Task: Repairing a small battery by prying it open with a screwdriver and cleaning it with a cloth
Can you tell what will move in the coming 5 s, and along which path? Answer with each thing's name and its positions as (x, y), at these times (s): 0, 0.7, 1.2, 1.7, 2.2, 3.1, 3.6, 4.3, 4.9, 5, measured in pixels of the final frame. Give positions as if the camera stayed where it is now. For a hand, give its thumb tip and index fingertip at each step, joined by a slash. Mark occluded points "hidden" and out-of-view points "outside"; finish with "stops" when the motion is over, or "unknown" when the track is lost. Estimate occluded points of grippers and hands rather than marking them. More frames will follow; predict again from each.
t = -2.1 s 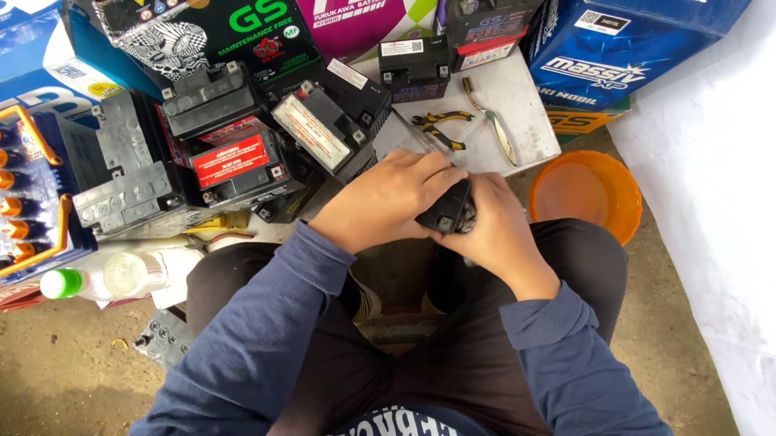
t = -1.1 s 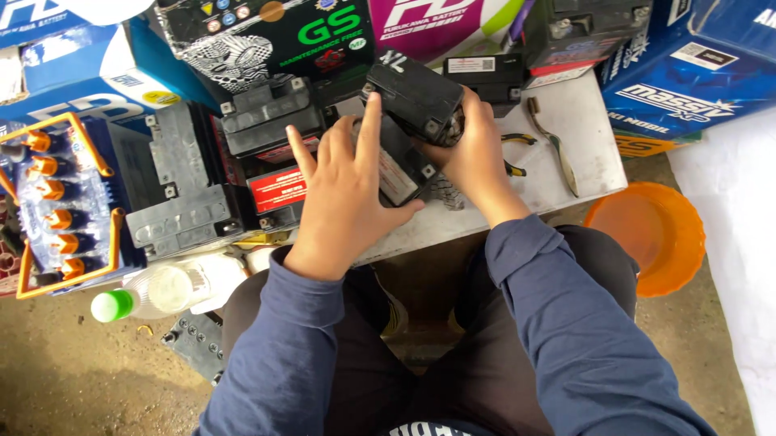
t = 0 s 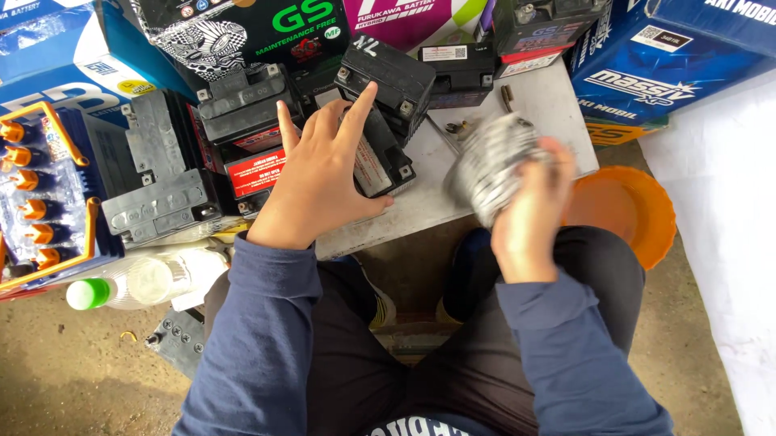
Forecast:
checkered cloth: (497, 167) (494, 187) (474, 217) (368, 262) (414, 297) (363, 326) (317, 400) (316, 306) (354, 293) (356, 294)
yellow and black pliers: (461, 128) (461, 128) (461, 128) (461, 128) (477, 138) (482, 191) (263, 288) (264, 257) stops
green and white toothbrush: (507, 99) (507, 99) (507, 99) (507, 99) (507, 99) (507, 99) (507, 99) (507, 99) (521, 131) (522, 131)
left hand: (388, 204)/(369, 88) (468, 220)/(493, 157) (454, 245)/(455, 203) (333, 254)/(348, 235) (401, 290)/(406, 273) (356, 325)/(360, 304) (289, 390)/(303, 372) (286, 303)/(298, 290) (319, 290)/(331, 280) (321, 291)/(332, 281)
right hand: (533, 164)/(541, 137) (516, 179)/(511, 136) (501, 229)/(511, 188) (466, 200)/(490, 147) (470, 178)/(483, 150) (462, 217)/(497, 176) (277, 306)/(267, 277) (391, 234)/(398, 214) (511, 169)/(502, 149) (511, 157)/(508, 145)

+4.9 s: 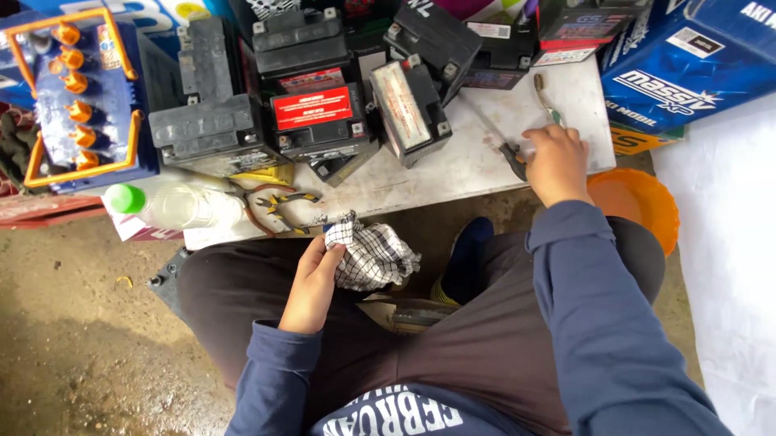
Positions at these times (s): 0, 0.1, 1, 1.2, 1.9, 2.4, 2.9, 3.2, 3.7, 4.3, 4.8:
checkered cloth: (370, 254) (371, 256) (386, 245) (392, 249) (328, 282) (370, 249) (384, 246) (367, 255) (351, 261) (354, 262) (364, 262)
small black battery with worn white label: (409, 107) (409, 107) (409, 107) (409, 107) (409, 107) (409, 107) (413, 113) (442, 183) (383, 195) stops
green and white toothbrush: (552, 114) (552, 115) (581, 116) (572, 118) stops
left hand: (337, 246)/(349, 239) (338, 249)/(349, 240) (356, 242)/(366, 228) (357, 242)/(368, 233) (293, 283)/(302, 266) (335, 239)/(344, 226) (354, 237)/(364, 229) (336, 248)/(344, 234) (317, 255)/(327, 237) (321, 256)/(334, 244) (329, 254)/(341, 238)
right hand: (531, 159)/(525, 138) (532, 147)/(531, 135) (581, 129)/(586, 118) (536, 140)/(538, 128) (313, 206)/(315, 195) (395, 200)/(431, 168) (406, 162)/(445, 101) (438, 221)/(459, 159) (393, 228)/(403, 176) (428, 120)/(482, 61) (421, 89)/(461, 22)

